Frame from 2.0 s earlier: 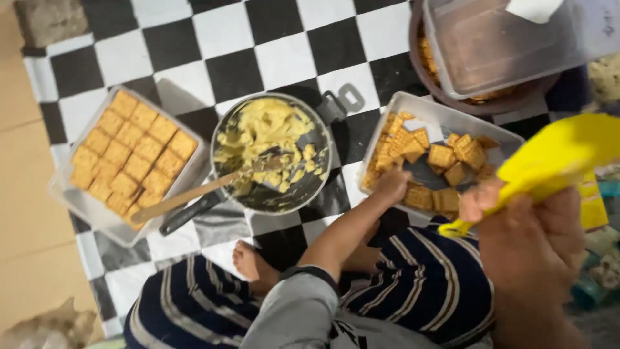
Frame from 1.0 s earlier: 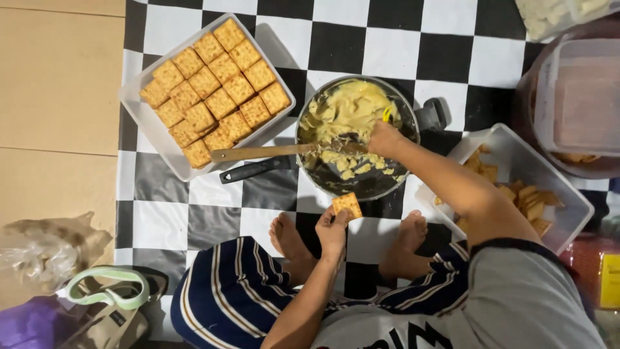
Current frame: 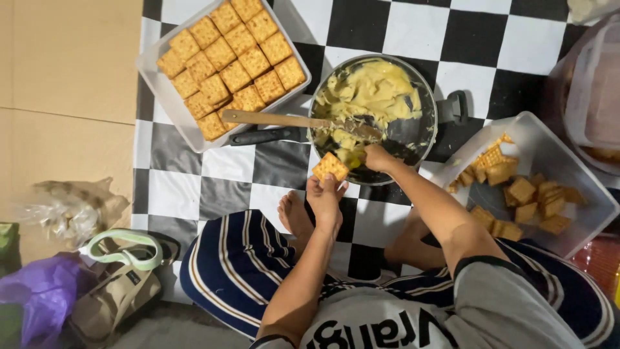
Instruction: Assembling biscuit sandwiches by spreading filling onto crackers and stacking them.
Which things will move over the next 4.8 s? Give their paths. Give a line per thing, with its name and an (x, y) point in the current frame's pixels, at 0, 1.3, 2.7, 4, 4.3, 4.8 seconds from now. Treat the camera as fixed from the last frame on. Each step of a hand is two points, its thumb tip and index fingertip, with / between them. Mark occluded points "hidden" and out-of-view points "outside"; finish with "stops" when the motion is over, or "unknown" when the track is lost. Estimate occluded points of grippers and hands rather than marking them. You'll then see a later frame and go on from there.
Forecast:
yellow plastic spatula: (358, 158) (421, 231) (394, 228) (356, 158) (352, 156) (343, 147)
square golden cracker: (330, 170) (361, 169) (348, 157) (306, 138) (302, 133) (302, 135)
left hand: (328, 176)/(325, 173) (347, 150)/(359, 161) (335, 146)/(347, 144) (282, 133)/(301, 140) (275, 133)/(292, 137) (275, 133)/(296, 136)
right hand: (362, 163)/(362, 159) (416, 185)/(412, 172) (398, 187)/(397, 176) (355, 155)/(360, 158) (357, 152)/(355, 152) (344, 147)/(347, 145)

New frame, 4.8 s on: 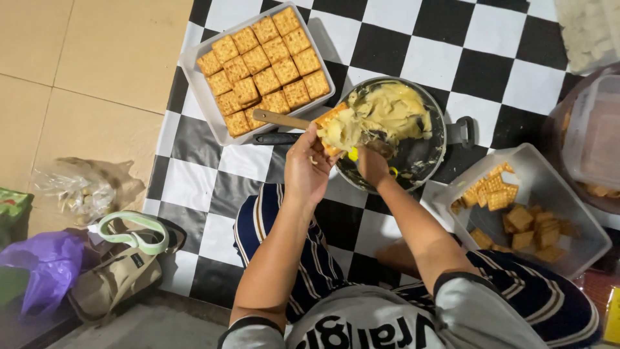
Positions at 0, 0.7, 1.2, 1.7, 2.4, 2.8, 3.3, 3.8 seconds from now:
yellow plastic spatula: (358, 156) (358, 162) (369, 152) (417, 168) (483, 203) (404, 165) (415, 199) (415, 199)
square golden cracker: (335, 130) (331, 130) (332, 126) (370, 142) (394, 156) (371, 157) (386, 168) (404, 178)
left hand: (312, 125)/(329, 130) (306, 131)/(322, 134) (309, 127)/(323, 128) (354, 129)/(361, 137) (378, 145)/(374, 160) (329, 136)/(350, 162) (350, 146)/(374, 167) (374, 154)/(389, 178)
right hand: (357, 158)/(360, 157) (353, 156)/(352, 162) (369, 150)/(373, 160) (413, 167)/(415, 153) (466, 182)/(468, 179) (402, 170)/(403, 166) (492, 196)/(492, 197) (474, 191)/(472, 188)

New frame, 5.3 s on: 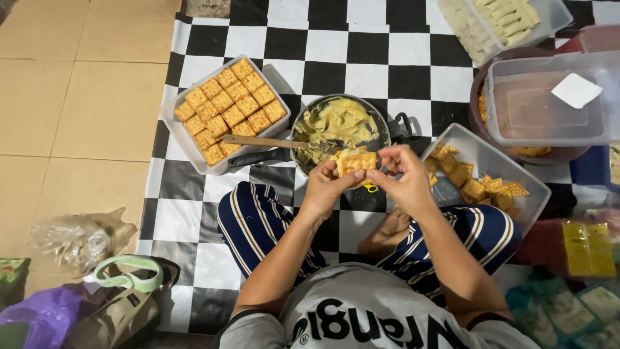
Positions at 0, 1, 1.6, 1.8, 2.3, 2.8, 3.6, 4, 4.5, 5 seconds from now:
yellow plastic spatula: (362, 184) (362, 184) (362, 184) (362, 184) (362, 184) (353, 156) (384, 127) (392, 116) (380, 133) (383, 134)
square golden cracker: (356, 167) (362, 166) (363, 166) (363, 166) (327, 147) (316, 135) (334, 127) (332, 134) (331, 143) (332, 145)
square golden cracker: (357, 162) (362, 163) (364, 162) (363, 162) (327, 143) (315, 136) (333, 126) (331, 135) (330, 142) (332, 144)
left hand: (368, 171)/(357, 161) (369, 173)/(357, 161) (369, 170)/(358, 161) (366, 172)/(356, 157) (339, 146)/(327, 144) (325, 142)/(312, 129) (346, 123)/(331, 124) (345, 133)/(332, 125) (345, 143)/(336, 125) (348, 147)/(339, 130)
right hand: (366, 176)/(376, 152) (364, 179)/(374, 155) (361, 174)/(371, 157) (362, 174)/(372, 157) (354, 166)/(355, 165) (353, 166)/(357, 163) (383, 149)/(389, 113) (384, 128)/(386, 119) (362, 139)/(374, 143) (366, 141)/(378, 144)

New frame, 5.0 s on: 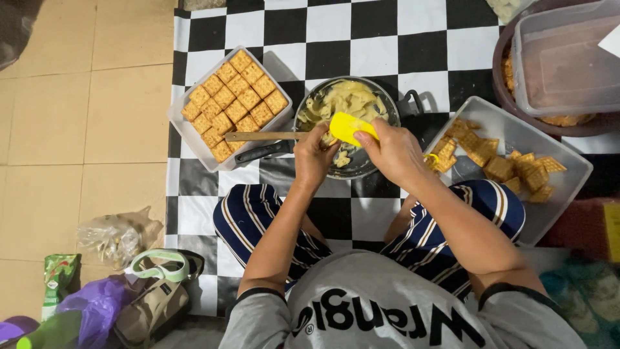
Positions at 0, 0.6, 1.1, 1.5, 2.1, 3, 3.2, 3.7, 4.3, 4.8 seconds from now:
right hand: (358, 135)/(373, 135) (361, 130)/(376, 132) (361, 128)/(376, 132) (364, 125)/(379, 132) (357, 127)/(372, 135) (359, 129)/(374, 130) (358, 130)/(373, 134) (357, 130)/(372, 132) (366, 120)/(378, 126) (356, 130)/(373, 131)

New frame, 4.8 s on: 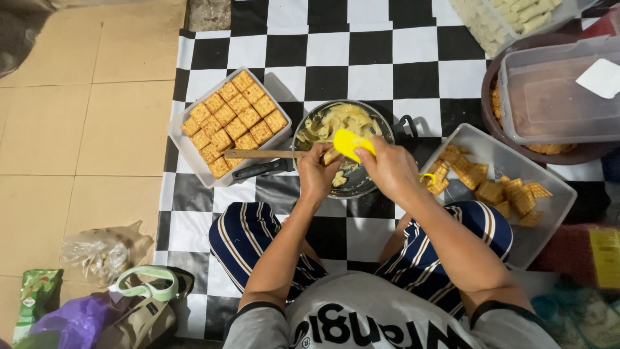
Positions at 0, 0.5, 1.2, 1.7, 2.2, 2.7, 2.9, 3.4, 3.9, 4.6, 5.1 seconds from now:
yellow plastic spatula: (364, 150) (372, 141) (365, 145) (369, 146) (366, 148) (374, 145) (375, 143) (376, 145) (376, 140) (359, 152) (372, 141)
square golden cracker: (330, 154) (333, 148) (330, 150) (333, 151) (331, 151) (336, 150) (336, 150) (337, 149) (339, 144) (328, 151) (334, 144)
right hand: (356, 152)/(372, 153) (365, 141)/(377, 148) (359, 144)/(373, 152) (361, 146)/(375, 153) (359, 148)/(374, 155) (367, 144)/(379, 151) (366, 144)/(378, 151) (368, 143)/(380, 152) (368, 141)/(379, 147) (352, 152)/(366, 153) (364, 141)/(378, 147)

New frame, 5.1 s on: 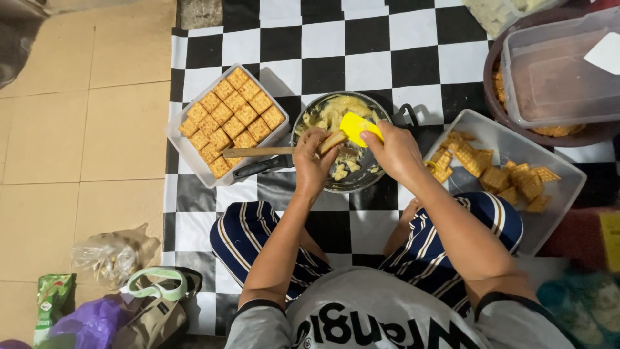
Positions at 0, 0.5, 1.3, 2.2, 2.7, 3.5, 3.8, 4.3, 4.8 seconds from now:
yellow plastic spatula: (369, 134) (368, 132) (369, 137) (359, 142) (378, 127) (364, 141) (362, 142) (378, 129) (379, 124)
square golden cracker: (331, 142) (335, 145) (334, 143) (327, 145) (318, 138) (328, 149) (328, 149) (332, 142) (312, 145)
square golden cracker: (330, 140) (334, 143) (333, 141) (326, 143) (317, 135) (327, 147) (327, 147) (330, 139) (311, 142)
left hand: (340, 144)/(330, 132) (346, 150)/(336, 136) (344, 146)/(335, 130) (337, 147)/(331, 133) (330, 140)/(318, 134) (342, 149)/(332, 138) (340, 150)/(330, 138) (339, 148)/(326, 137) (313, 136)/(311, 133)
right hand: (361, 135)/(375, 140) (357, 137)/(372, 141) (361, 138)/(374, 140) (353, 141)/(368, 146) (370, 128)/(382, 132) (357, 141)/(371, 147) (356, 143)/(370, 147) (371, 132)/(385, 137) (370, 125)/(386, 135)

